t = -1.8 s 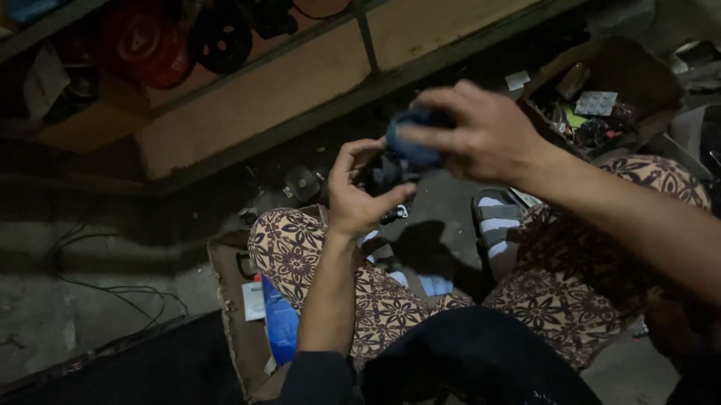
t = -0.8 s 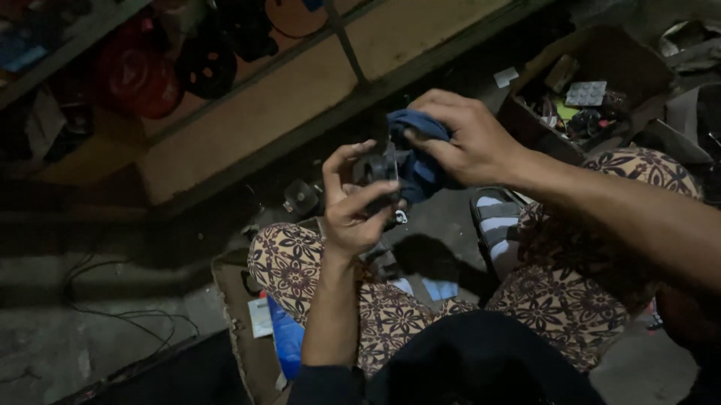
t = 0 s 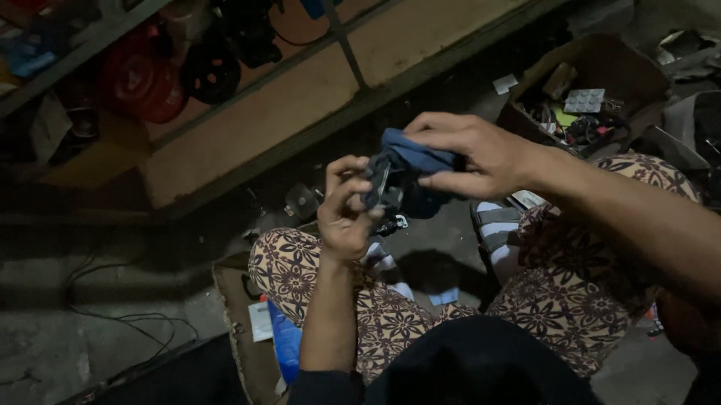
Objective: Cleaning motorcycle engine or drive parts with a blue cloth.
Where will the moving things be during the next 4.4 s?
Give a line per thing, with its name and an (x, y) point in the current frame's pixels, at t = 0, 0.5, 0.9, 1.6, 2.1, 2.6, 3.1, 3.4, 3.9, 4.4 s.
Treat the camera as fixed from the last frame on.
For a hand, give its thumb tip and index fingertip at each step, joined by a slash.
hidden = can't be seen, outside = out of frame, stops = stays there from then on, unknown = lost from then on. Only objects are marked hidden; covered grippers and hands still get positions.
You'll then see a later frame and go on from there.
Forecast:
blue cloth: (418, 161) (400, 170) (445, 113) (405, 159) (410, 149) (417, 139) (419, 148) (410, 151) (386, 179) (413, 144)
dark flanged intake manifold: (384, 185) (380, 195) (365, 169) (386, 191) (330, 156) (393, 173) (375, 154) (368, 146) (365, 155) (342, 162)
left hand: (385, 208)/(370, 185) (368, 168)/(371, 164) (334, 161)/(347, 154) (380, 169)/(378, 180) (300, 159)/(318, 151) (365, 159)/(391, 162) (344, 159)/(369, 151) (346, 158)/(371, 143) (343, 172)/(348, 124) (296, 173)/(348, 134)
right hand: (426, 187)/(394, 142) (417, 191)/(386, 158) (423, 136)/(435, 102) (420, 181)/(394, 147) (414, 177)/(398, 145) (406, 156)/(396, 129) (396, 160)/(397, 133) (393, 172)/(398, 143) (408, 190)/(375, 174) (429, 165)/(398, 136)

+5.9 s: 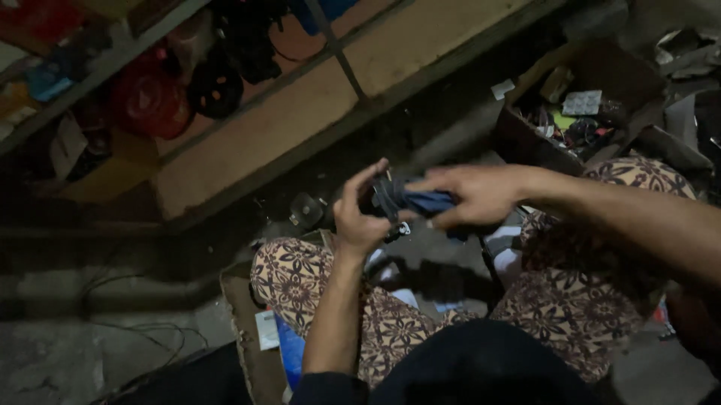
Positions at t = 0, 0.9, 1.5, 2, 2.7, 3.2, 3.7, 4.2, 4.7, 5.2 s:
blue cloth: (428, 199) (435, 212) (443, 238) (434, 188) (452, 129) (426, 177) (443, 216) (429, 202) (429, 190) (448, 254)
dark flanged intake manifold: (385, 196) (397, 203) (396, 201) (395, 186) (351, 199) (346, 171) (401, 180) (376, 196) (372, 196) (394, 201)
left hand: (417, 211)/(374, 164) (411, 211)/(404, 179) (413, 228)/(400, 168) (418, 207)/(380, 151) (323, 218)/(355, 148) (316, 197)/(351, 144) (402, 211)/(378, 151) (377, 231)/(381, 152) (350, 222)/(385, 163) (406, 228)/(398, 172)
right hand: (439, 225)/(402, 193) (466, 219)/(419, 202) (444, 238)/(426, 201) (426, 213)/(408, 188) (451, 140)/(454, 119) (421, 180)/(410, 157) (417, 176)/(408, 183) (423, 212)/(411, 204) (438, 216)/(405, 192) (435, 246)/(398, 220)

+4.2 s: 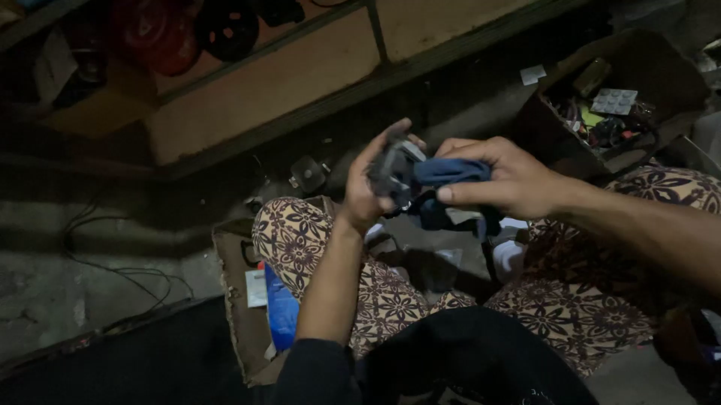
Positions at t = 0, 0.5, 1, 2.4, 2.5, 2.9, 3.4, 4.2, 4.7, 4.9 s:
blue cloth: (453, 186) (456, 173) (462, 242) (472, 146) (465, 142) (448, 181) (444, 152) (461, 145) (424, 166) (439, 144)
dark flanged intake manifold: (398, 172) (393, 172) (413, 180) (398, 175) (409, 177) (366, 145) (395, 154) (421, 198) (429, 196) (425, 180)
left hand: (396, 208)/(408, 127) (368, 196)/(409, 140) (421, 210)/(422, 150) (373, 196)/(416, 145) (383, 198)/(420, 147) (340, 171)/(378, 119) (377, 168)/(398, 124) (415, 232)/(414, 126) (441, 217)/(407, 116) (439, 206)/(402, 111)
right hand: (445, 195)/(433, 186) (460, 201)/(431, 171) (451, 232)/(414, 201) (474, 158)/(467, 137) (467, 161)/(444, 138) (454, 192)/(431, 174) (443, 177)/(429, 147) (466, 167)/(452, 147) (439, 174)/(429, 165) (450, 138)/(441, 131)

